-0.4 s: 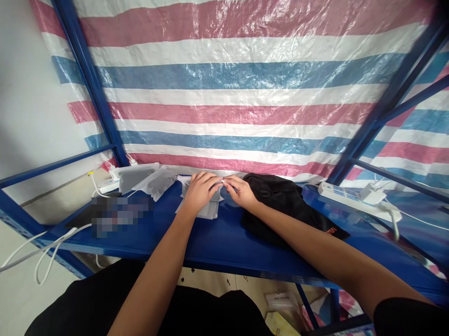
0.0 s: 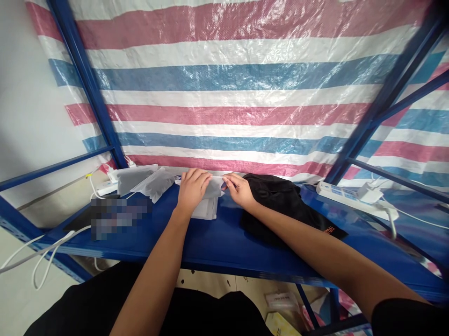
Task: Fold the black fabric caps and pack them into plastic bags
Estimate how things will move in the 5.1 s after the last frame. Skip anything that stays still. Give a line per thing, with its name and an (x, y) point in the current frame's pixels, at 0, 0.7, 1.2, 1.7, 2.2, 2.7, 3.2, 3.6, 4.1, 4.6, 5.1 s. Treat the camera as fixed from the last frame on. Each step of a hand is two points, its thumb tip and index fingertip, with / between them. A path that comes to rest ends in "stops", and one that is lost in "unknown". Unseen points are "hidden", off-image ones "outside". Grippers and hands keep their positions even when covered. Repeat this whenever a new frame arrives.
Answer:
frosted plastic bag: (215, 185) (213, 182) (222, 182) (220, 177) (209, 176) (199, 191) (195, 194) stops
black fabric cap: (215, 188) (214, 183) (227, 183) (218, 174) (222, 175) (241, 174) (218, 181) (213, 180) (218, 183) (248, 175) (268, 206)
left hand: (210, 179)/(213, 177) (200, 176)/(205, 174) (219, 182)/(223, 173) (208, 172)/(208, 186) (193, 170)/(195, 181) (190, 178)/(188, 185) (212, 177)/(211, 174) (210, 176)/(206, 171) (209, 174)/(206, 166) (216, 181)/(210, 172) (261, 233)/(249, 215)
right hand: (226, 179)/(220, 180) (223, 182)/(218, 180) (225, 186)/(224, 180) (218, 183)/(218, 182) (226, 177)/(224, 176) (246, 172)/(240, 172) (226, 174)/(228, 176) (227, 175)/(228, 167) (221, 179)/(217, 173) unknown

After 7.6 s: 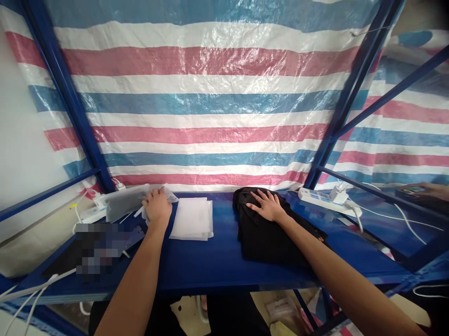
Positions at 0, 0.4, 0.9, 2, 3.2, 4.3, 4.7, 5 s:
frosted plastic bag: (160, 198) (177, 186) (163, 198) (207, 208) (206, 202) (218, 196) (215, 199) (212, 197)
black fabric cap: (160, 199) (177, 186) (163, 198) (207, 209) (207, 204) (218, 195) (216, 199) (220, 197)
left hand: (166, 199)/(164, 188) (186, 193)/(194, 178) (172, 201)/(177, 188) (213, 213)/(211, 207) (186, 194)/(189, 194) (208, 203)/(201, 188) (202, 196)/(197, 211) (197, 192)/(191, 206)

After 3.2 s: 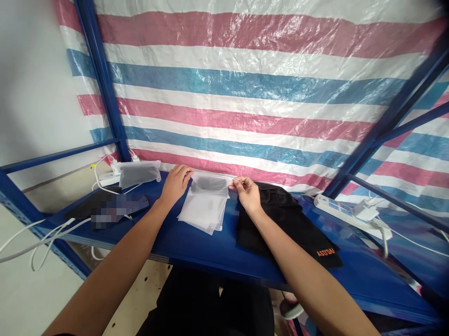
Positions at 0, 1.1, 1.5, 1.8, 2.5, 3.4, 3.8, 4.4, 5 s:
frosted plastic bag: (210, 184) (222, 178) (219, 182) (216, 180) (197, 179) (205, 205) (205, 205) (206, 207) (203, 210)
black fabric cap: (210, 185) (222, 177) (219, 182) (224, 181) (249, 172) (233, 186) (231, 188) (233, 182) (221, 186)
left hand: (192, 174)/(195, 175) (212, 185)/(207, 168) (207, 178)/(200, 192) (203, 173)/(195, 186) (187, 173)/(186, 175) (209, 204)/(206, 190) (207, 204)/(207, 192) (207, 201)/(211, 194) (219, 190)/(222, 183)
right hand: (233, 179)/(235, 181) (220, 192)/(220, 187) (218, 192)/(217, 189) (225, 187)/(225, 185) (251, 180)/(250, 178) (234, 187)/(232, 187) (232, 188)/(230, 187) (234, 184)/(234, 184) (228, 187)/(230, 186)

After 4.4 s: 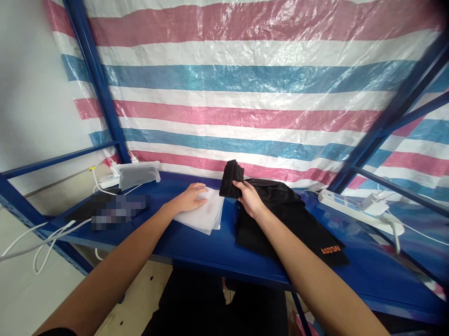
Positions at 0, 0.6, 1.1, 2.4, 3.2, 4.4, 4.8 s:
black fabric cap: (232, 179) (219, 183) (215, 181) (262, 208) (283, 210) (276, 214) (276, 205)
stack of frosted plastic bags: (203, 213) (203, 213) (203, 213) (203, 213) (203, 213) (203, 203) (207, 206)
left hand: (206, 200)/(209, 193) (216, 188)/(219, 181) (208, 186)/(210, 173) (186, 213)/(190, 210) (184, 210)/(186, 207) (199, 205)/(191, 206) (215, 195)/(214, 187)
right hand: (232, 182)/(232, 181) (225, 184)/(229, 184) (231, 180)/(228, 178) (242, 191)/(246, 176) (305, 199)/(304, 192) (261, 188)/(259, 179) (224, 193)/(214, 189)

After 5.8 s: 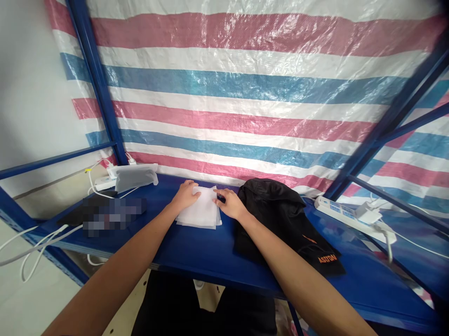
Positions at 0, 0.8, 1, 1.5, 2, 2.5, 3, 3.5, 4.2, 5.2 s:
frosted plastic bag: (201, 207) (201, 204) (201, 203) (198, 201) stops
frosted plastic bag with printed label: (136, 176) (136, 176) (136, 176) (136, 176) (136, 176) (135, 177) (182, 160) (212, 181) (215, 189) (214, 187)
black fabric cap: (136, 178) (136, 178) (136, 178) (136, 178) (136, 178) (135, 179) (182, 160) (213, 182) (215, 189) (216, 189)
left hand: (199, 192)/(199, 185) (199, 190)/(199, 186) (198, 190)/(198, 185) (194, 189)/(195, 184) (179, 180)/(171, 174) (169, 180)/(154, 171) (182, 168)/(180, 156) (197, 175)/(198, 168) (216, 192)/(220, 191) (206, 194)/(213, 171)
right hand: (214, 200)/(213, 192) (211, 222)/(204, 215) (213, 220)/(208, 205) (213, 217)/(206, 207) (211, 214)/(206, 212) (211, 214)/(207, 214) (208, 205)/(208, 196) (217, 193)/(223, 182) (216, 193)/(211, 189) (221, 190)/(220, 185)

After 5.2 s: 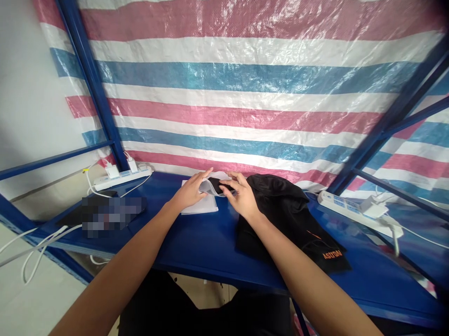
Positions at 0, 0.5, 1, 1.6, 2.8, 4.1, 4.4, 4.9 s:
frosted plastic bag with printed label: (215, 185) (221, 182) (202, 177) (190, 193) (194, 196) (187, 196) stops
black fabric cap: (216, 187) (223, 183) (238, 170) (222, 194) (222, 189) (246, 177) (265, 211) (269, 213)
left hand: (207, 192)/(213, 169) (210, 177)/(211, 179) (190, 166)/(188, 179) (188, 187)/(177, 180) (201, 187)/(200, 183) (222, 188)/(214, 179) (271, 256)/(257, 228) (253, 223)/(250, 210)
right hand: (222, 188)/(220, 182) (222, 187)/(223, 178) (246, 171)/(245, 170) (228, 183)/(222, 187) (233, 178)/(225, 181) (272, 146)/(268, 150) (268, 167)/(271, 169) (248, 192)/(247, 185)

